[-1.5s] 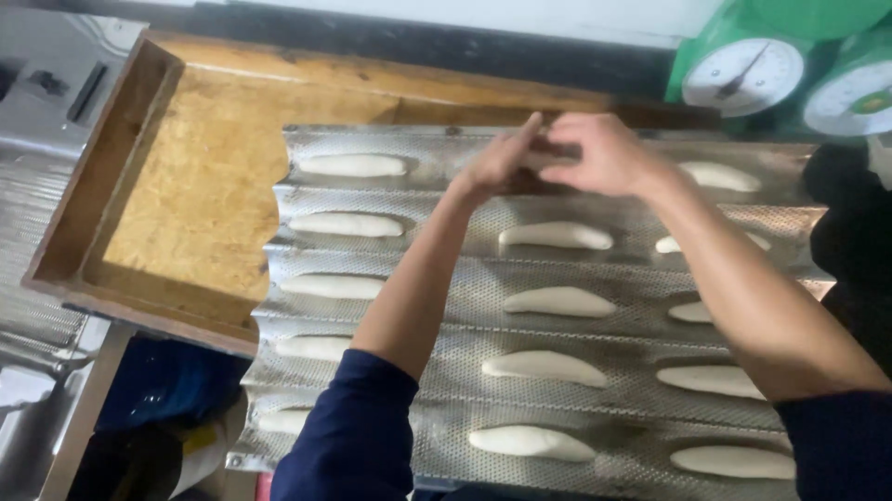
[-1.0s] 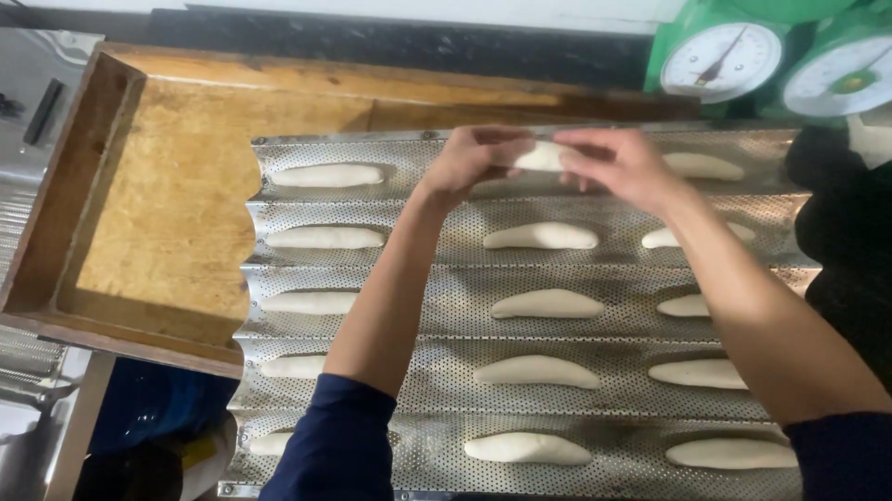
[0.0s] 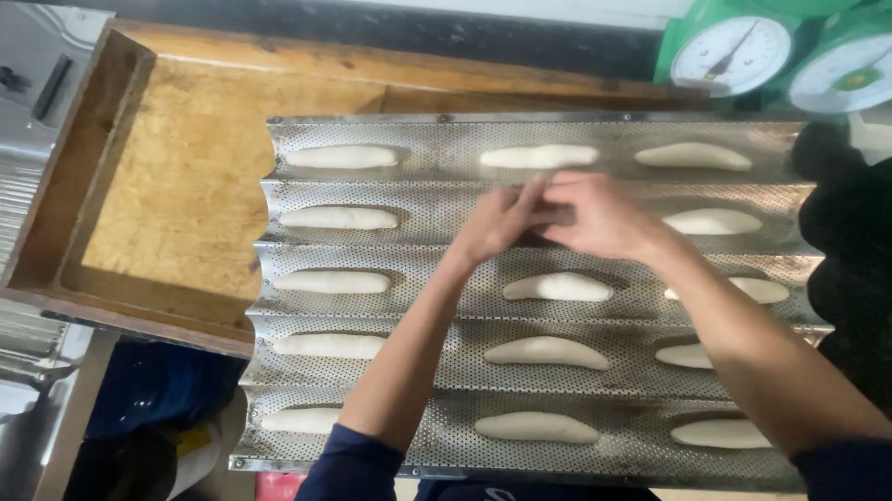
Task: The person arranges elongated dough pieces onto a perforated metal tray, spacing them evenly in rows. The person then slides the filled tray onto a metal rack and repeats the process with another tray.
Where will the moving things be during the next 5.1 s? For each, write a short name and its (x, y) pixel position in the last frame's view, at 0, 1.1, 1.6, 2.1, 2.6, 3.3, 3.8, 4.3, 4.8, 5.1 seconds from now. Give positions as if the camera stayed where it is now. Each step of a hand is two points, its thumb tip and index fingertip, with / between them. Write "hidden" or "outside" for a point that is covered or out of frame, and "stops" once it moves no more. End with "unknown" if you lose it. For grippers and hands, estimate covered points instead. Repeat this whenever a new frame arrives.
elongated dough piece: (557, 288) (557, 288) (565, 287) (554, 275) (540, 283) stops
elongated dough piece: (546, 352) (546, 352) (546, 352) (546, 352) (546, 352) (507, 353) (544, 352) (531, 349) stops
elongated dough piece: (537, 427) (537, 427) (537, 427) (537, 427) (537, 427) (537, 427) (537, 427) (537, 427) (537, 427) (504, 422)
left hand: (548, 183)/(541, 211) (494, 210)/(472, 204) (554, 266)/(552, 283) (549, 284)/(553, 264) (509, 277)/(504, 269) (503, 327)/(497, 320) (553, 372)/(541, 357) (509, 359)/(503, 347) (485, 380)/(468, 361) (493, 429)/(490, 417)
right hand: (538, 230)/(530, 212) (584, 227)/(583, 212) (550, 303)/(538, 274) (578, 296)/(567, 267) (587, 302)/(581, 280) (511, 374)/(505, 359) (570, 379)/(560, 346) (551, 372)/(544, 349) (573, 391)/(566, 366) (505, 455)/(499, 432)

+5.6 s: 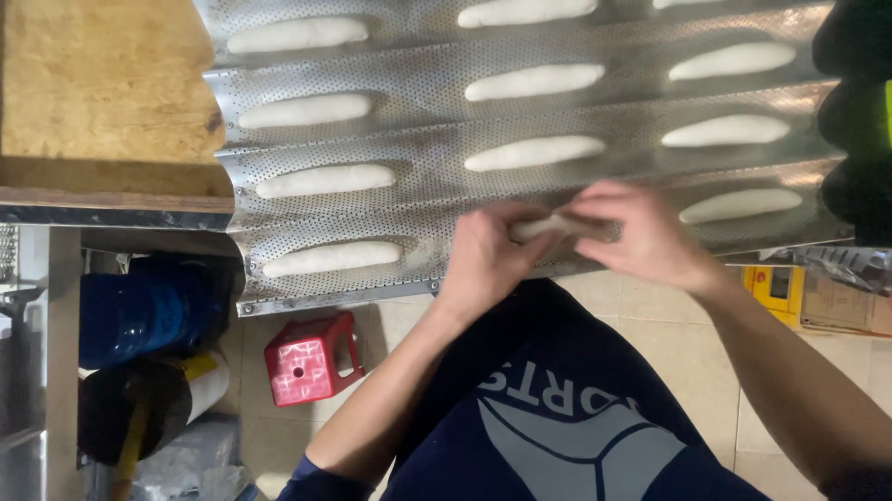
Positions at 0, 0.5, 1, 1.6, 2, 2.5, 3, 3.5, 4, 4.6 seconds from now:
elongated dough piece: (732, 60) (732, 60) (732, 60) (732, 60) (732, 60) (732, 60) (732, 60) (732, 60) (732, 60) (778, 44)
left hand: (559, 231)/(548, 214) (503, 232)/(482, 220) (583, 126)/(568, 130) outside outside outside outside outside outside outside/(793, 32)
right hand: (576, 243)/(561, 216) (580, 236)/(572, 212) (716, 31)/(713, 13) outside outside outside outside outside outside (825, 29)/(804, 4)

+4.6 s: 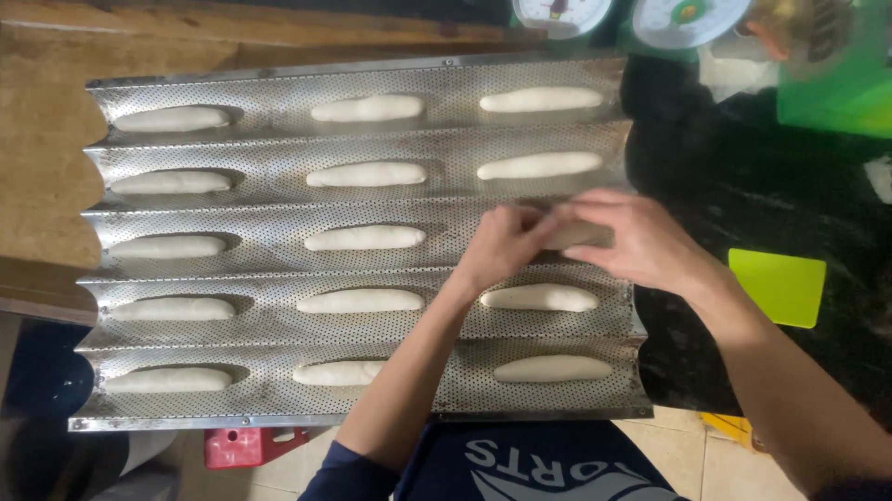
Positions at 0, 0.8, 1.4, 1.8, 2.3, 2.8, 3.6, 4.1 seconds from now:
elongated dough piece: (569, 234) (556, 232) (545, 236) stops
elongated dough piece: (539, 298) (539, 298) (528, 302) (552, 295) (558, 299) (548, 305) stops
elongated dough piece: (553, 369) (553, 369) (553, 369) (553, 369) (553, 369) (524, 371) (568, 364) (564, 362)
left hand: (569, 215)/(557, 236) (526, 237)/(497, 228) (527, 288)/(522, 290) (564, 311)/(551, 294) (532, 302)/(510, 292) (489, 333)/(491, 330) (538, 389)/(540, 374) (501, 383)/(483, 379)
right hand: (566, 246)/(557, 218) (601, 233)/(602, 218) (517, 321)/(517, 309) (573, 320)/(563, 290) (597, 309)/(596, 290) (524, 394)/(517, 380) (589, 399)/(572, 367) (607, 378)/(607, 355)

